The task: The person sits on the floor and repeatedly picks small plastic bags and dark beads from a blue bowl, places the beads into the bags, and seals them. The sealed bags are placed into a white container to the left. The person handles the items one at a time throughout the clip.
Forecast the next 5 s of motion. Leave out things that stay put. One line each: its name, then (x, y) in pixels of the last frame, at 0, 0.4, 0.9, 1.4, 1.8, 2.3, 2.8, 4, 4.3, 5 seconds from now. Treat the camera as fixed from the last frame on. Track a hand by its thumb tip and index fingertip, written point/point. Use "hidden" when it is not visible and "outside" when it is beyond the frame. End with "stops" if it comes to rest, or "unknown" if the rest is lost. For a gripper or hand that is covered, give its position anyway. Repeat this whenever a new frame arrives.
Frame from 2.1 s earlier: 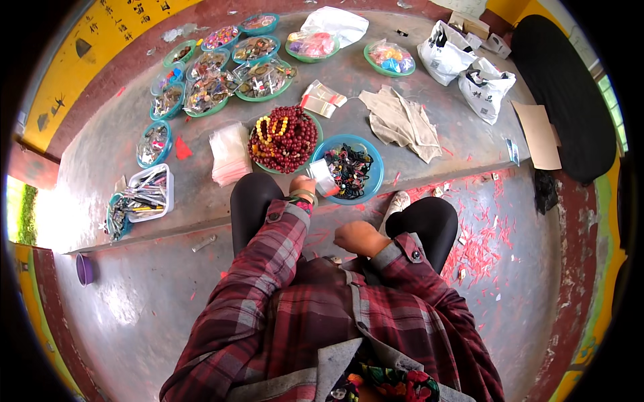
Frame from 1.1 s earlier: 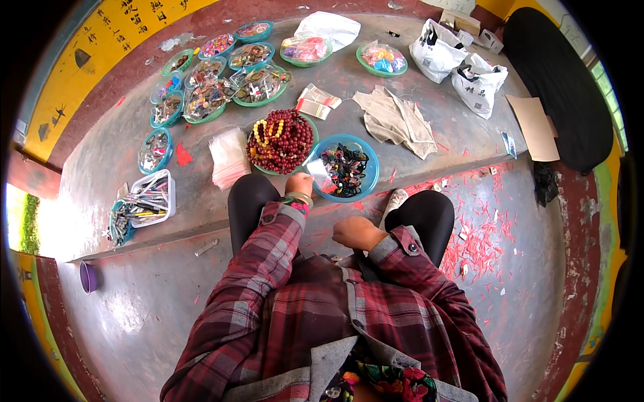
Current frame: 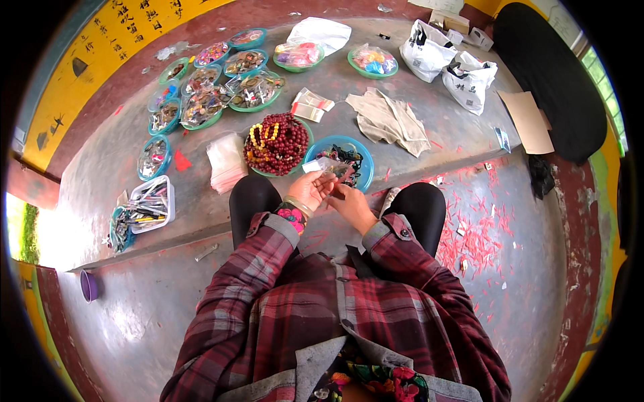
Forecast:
small clear zip bag: (328, 172) (284, 145) (286, 154) (303, 179) (340, 174) (328, 190) (323, 186) (328, 187) (328, 186) (323, 186)
left hand: (318, 172)/(324, 171) (276, 155)/(281, 154) (287, 164)/(292, 164) (295, 169)/(299, 170) (288, 172)/(294, 178) (319, 192)/(322, 191) (311, 183)/(317, 185) (317, 187)/(322, 187) (317, 187)/(323, 186) (315, 186)/(315, 188)
right hand: (329, 199)/(331, 187) (339, 175)/(334, 173) (331, 190)/(323, 183) (333, 184)/(331, 158) (345, 180)/(339, 183) (335, 190)/(333, 191) (334, 187)/(331, 190) (336, 185)/(337, 187) (334, 188)/(339, 189) (328, 192)/(331, 190)

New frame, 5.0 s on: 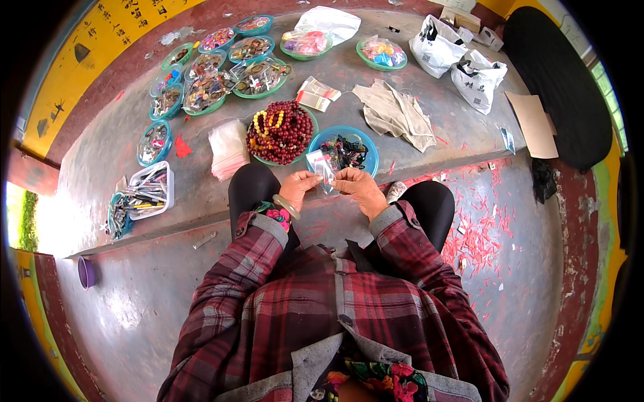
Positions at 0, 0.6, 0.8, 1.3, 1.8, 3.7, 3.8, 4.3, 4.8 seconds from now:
right hand: (333, 183)/(336, 181) (332, 189)/(332, 191) (333, 185)/(334, 189) (338, 180)/(337, 181) (341, 176)/(340, 175) (346, 167)/(335, 176) stops

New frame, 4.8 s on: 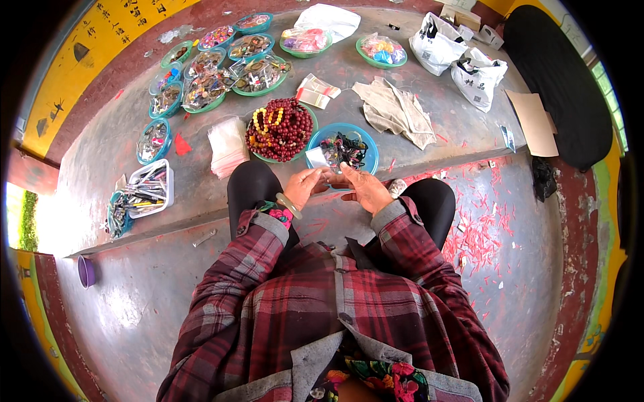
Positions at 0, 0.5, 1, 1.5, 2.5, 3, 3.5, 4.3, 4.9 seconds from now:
dark bead pendant on a cord: hidden hidden hidden hidden hidden (354, 169) (357, 156) (340, 177) (336, 171)
left hand: (317, 170)/(327, 169) (316, 170)/(318, 163) (326, 180)/(331, 176) (316, 176)/(317, 173) (313, 175)/(312, 174) (312, 175)/(312, 173) (315, 177)/(314, 177) (331, 193)/(337, 189) (326, 182)/(333, 180)
right hand: (346, 164)/(333, 177) (342, 178)/(338, 172) (333, 196)/(330, 192) (331, 190)/(324, 181) (348, 184)/(353, 181) (359, 165)/(361, 166) (366, 148)/(359, 150) (346, 178)/(342, 180) (343, 168)/(341, 167)

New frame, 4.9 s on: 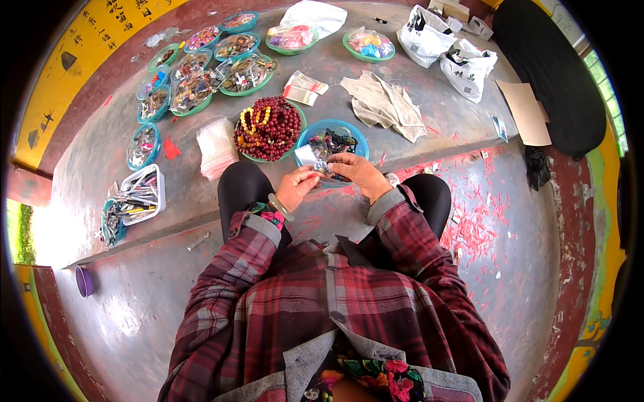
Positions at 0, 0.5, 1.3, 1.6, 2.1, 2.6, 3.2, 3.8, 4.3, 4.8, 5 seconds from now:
dark bead pendant on a cord: (325, 168) (337, 153) (318, 182) (323, 182) (324, 184) (325, 188) (322, 188) stops
left hand: (316, 179)/(323, 177) (315, 179)/(322, 178) (312, 182)/(313, 182) (316, 183)/(322, 180) (316, 183)/(324, 180) (323, 189)/(329, 182) (324, 190)/(327, 181) (325, 191)/(329, 184) (323, 185)/(326, 178) (317, 176)/(325, 181) (316, 175)/(325, 181)
right hand: (333, 164)/(330, 163) (343, 154)/(341, 151) (327, 179)/(330, 176) (329, 179)/(330, 177) (330, 179)/(332, 180) (332, 182)/(328, 179) (328, 181)/(326, 176) (329, 180)/(327, 180) (330, 173)/(328, 170) (329, 176)/(326, 174) (329, 179)/(325, 176)

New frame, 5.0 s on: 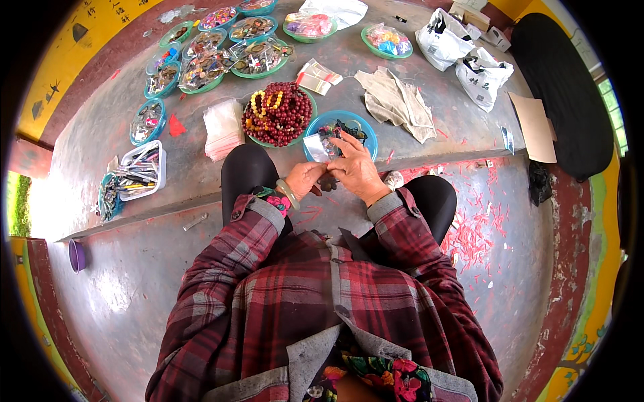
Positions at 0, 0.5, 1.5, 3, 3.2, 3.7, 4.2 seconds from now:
small clear zip bag: (326, 178) (324, 171) (323, 172) (326, 170) (333, 165) (342, 154) (334, 159)
dark bead pendant on a cord: (327, 182) (323, 175) (322, 176) (326, 174) (332, 168) (341, 157) (334, 162)
left hand: (324, 165)/(332, 172) (317, 157)/(328, 159) (317, 157)/(327, 159) (315, 157)/(322, 159) (317, 157)/(324, 162) (323, 171)/(326, 174) (325, 173)/(326, 170)
right hand: (337, 170)/(333, 167) (343, 161)/(335, 156) (342, 166)/(332, 159) (335, 157)/(333, 162) (346, 150)/(342, 156) (360, 142)/(355, 146) (347, 148)/(343, 149)

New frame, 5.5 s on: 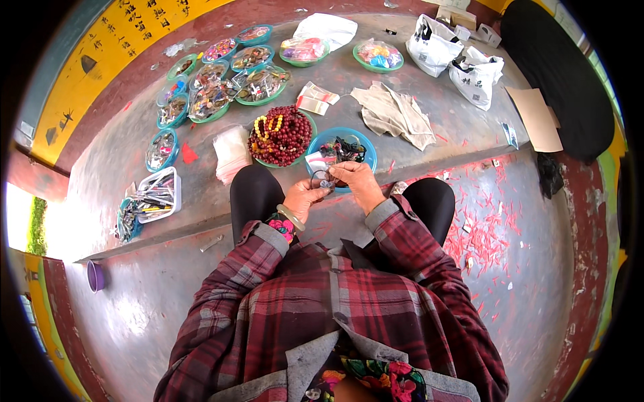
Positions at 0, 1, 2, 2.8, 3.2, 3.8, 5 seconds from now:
small clear zip bag: (323, 178) (324, 179) (322, 191) stops
dark bead pendant on a cord: (323, 181) (325, 184) (322, 195) stops
left hand: (325, 188)/(327, 184) (307, 172)/(314, 170) (320, 183)/(326, 183) (321, 189)/(325, 187) stops
right hand: (334, 170)/(330, 171) (333, 169)/(331, 174) (326, 181)/(325, 177) stops

